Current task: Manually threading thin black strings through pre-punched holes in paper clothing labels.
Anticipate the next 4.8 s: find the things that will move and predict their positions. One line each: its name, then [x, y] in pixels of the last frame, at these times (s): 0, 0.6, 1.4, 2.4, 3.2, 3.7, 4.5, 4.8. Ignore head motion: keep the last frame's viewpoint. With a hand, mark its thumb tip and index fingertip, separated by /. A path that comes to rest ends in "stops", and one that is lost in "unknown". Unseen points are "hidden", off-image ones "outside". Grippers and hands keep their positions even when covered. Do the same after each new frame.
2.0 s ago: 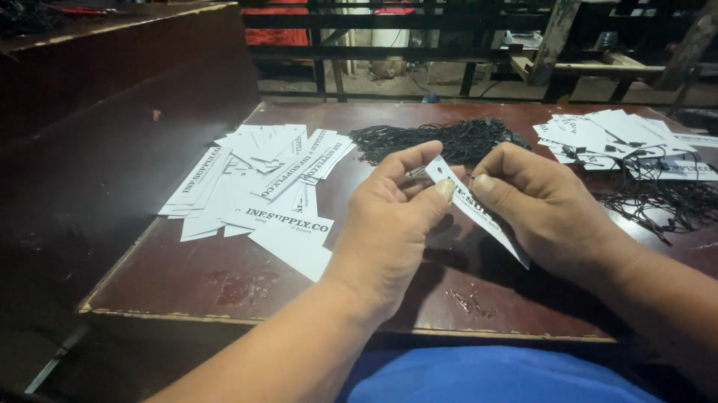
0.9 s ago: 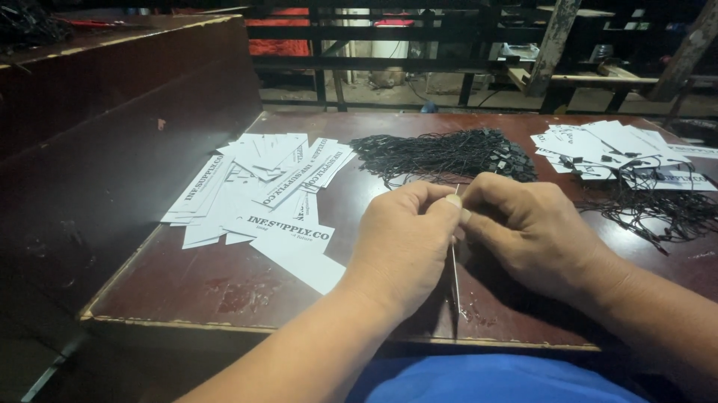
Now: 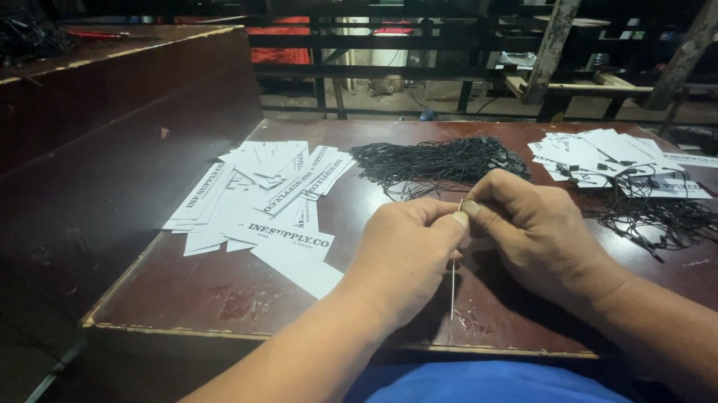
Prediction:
left hand: [461, 220]/[482, 222] [456, 215]/[476, 217] [460, 211]/[474, 217] [462, 213]/[473, 219] [456, 211]/[470, 218] [457, 212]/[466, 218] [457, 210]/[461, 222] [457, 211]/[463, 225]
right hand: [469, 209]/[472, 218] [461, 222]/[469, 229] [461, 232]/[474, 233] [467, 227]/[467, 230] [453, 234]/[473, 240] [455, 235]/[472, 243] [461, 237]/[483, 241] [463, 238]/[480, 244]

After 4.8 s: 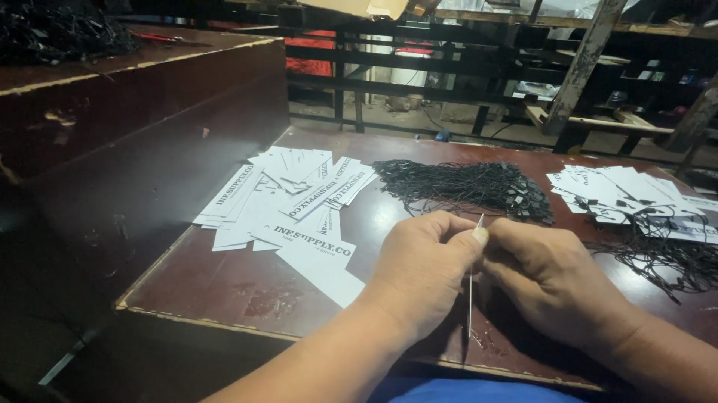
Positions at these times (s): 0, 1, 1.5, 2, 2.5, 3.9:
left hand: [481, 234]/[486, 248] [485, 238]/[502, 248] [478, 236]/[495, 244] [478, 234]/[489, 244] [479, 231]/[491, 236] [480, 235]/[491, 237]
right hand: [483, 261]/[499, 268] [495, 229]/[498, 237] [487, 242]/[490, 251] [478, 253]/[491, 265] [477, 254]/[485, 267] [480, 246]/[489, 257]

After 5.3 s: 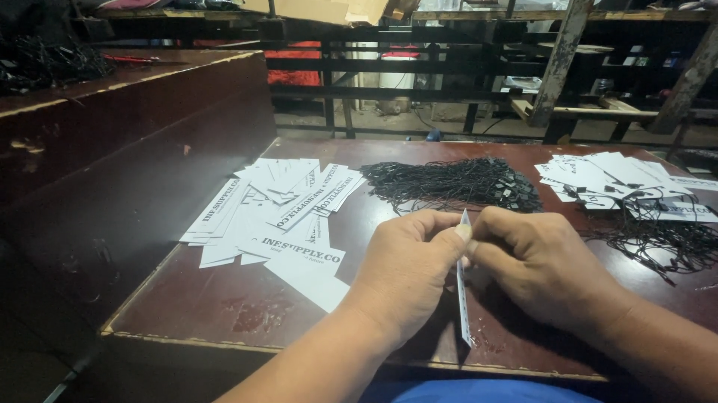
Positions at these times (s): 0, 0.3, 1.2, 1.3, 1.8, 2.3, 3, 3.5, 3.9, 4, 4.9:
right hand: [470, 247]/[478, 258] [468, 251]/[480, 264] [480, 236]/[479, 246] [479, 238]/[479, 251] [479, 238]/[481, 251] [476, 237]/[479, 248] [473, 243]/[471, 256] [481, 228]/[483, 238] [472, 242]/[478, 253] [472, 242]/[479, 254] [467, 246]/[473, 255]

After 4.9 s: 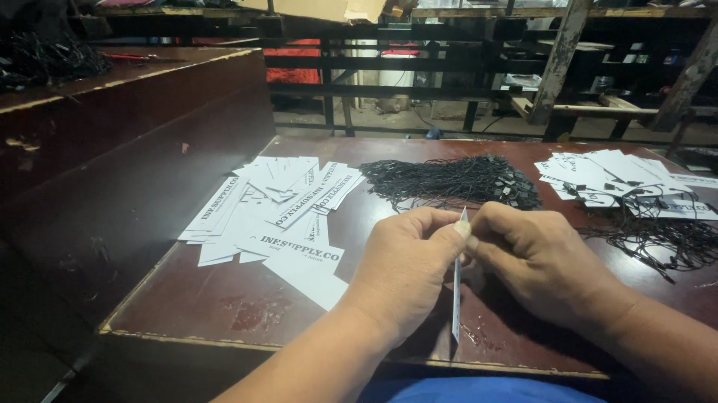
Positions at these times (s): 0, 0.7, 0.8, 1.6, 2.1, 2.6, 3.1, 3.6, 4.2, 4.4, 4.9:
right hand: [467, 244]/[473, 253] [463, 248]/[471, 256] [459, 250]/[476, 261] [467, 235]/[473, 248] [469, 239]/[474, 250] [472, 237]/[475, 247] [472, 241]/[473, 254] [470, 245]/[475, 253] [479, 231]/[482, 239] [479, 234]/[483, 242] [470, 244]/[476, 250]

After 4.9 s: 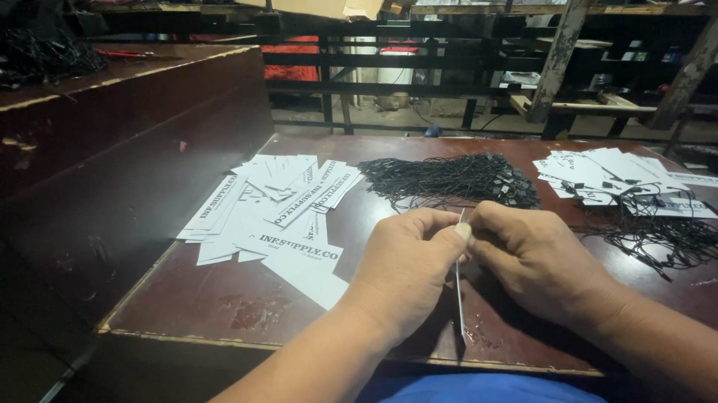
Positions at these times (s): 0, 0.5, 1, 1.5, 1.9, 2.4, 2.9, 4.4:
white paper clothing label: [458, 275] [462, 277] [456, 283] [467, 282] [479, 292] [475, 292] [477, 296] [460, 311]
left hand: [466, 228]/[476, 232] [470, 231]/[482, 238] [466, 228]/[474, 249] [461, 228]/[465, 250] [468, 229]/[463, 249] [471, 228]/[467, 249] [472, 229]/[467, 248] [446, 237]/[444, 249]
right hand: [468, 242]/[474, 248] [475, 239]/[478, 250] [471, 242]/[470, 258] [476, 244]/[483, 261] [476, 245]/[494, 267] [474, 245]/[489, 260] [473, 247]/[477, 258] [520, 209]/[503, 204]

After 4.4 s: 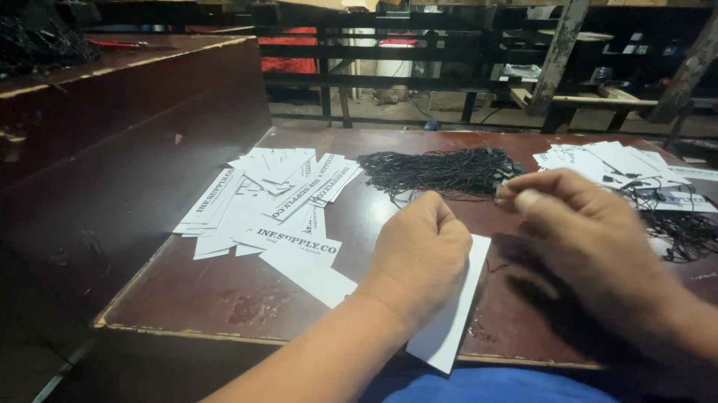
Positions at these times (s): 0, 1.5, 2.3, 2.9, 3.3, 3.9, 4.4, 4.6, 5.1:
white paper clothing label: [459, 305] [455, 297] [457, 295] [458, 295] [458, 288] [453, 277] [461, 287] [460, 286] [458, 279]
left hand: [444, 231]/[443, 242] [441, 223]/[443, 238] [442, 221]/[443, 237] [441, 221]/[441, 235] [440, 218]/[443, 233] [436, 211]/[437, 226] [442, 216]/[447, 234] [440, 215]/[445, 233] [442, 214]/[450, 229]
right hand: [520, 202]/[502, 197] [521, 233]/[533, 215] [529, 207]/[536, 152] [530, 209]/[527, 166] [549, 217]/[534, 173] [458, 236]/[448, 252] [466, 232]/[454, 243] [465, 238]/[452, 241] [469, 233]/[466, 249]

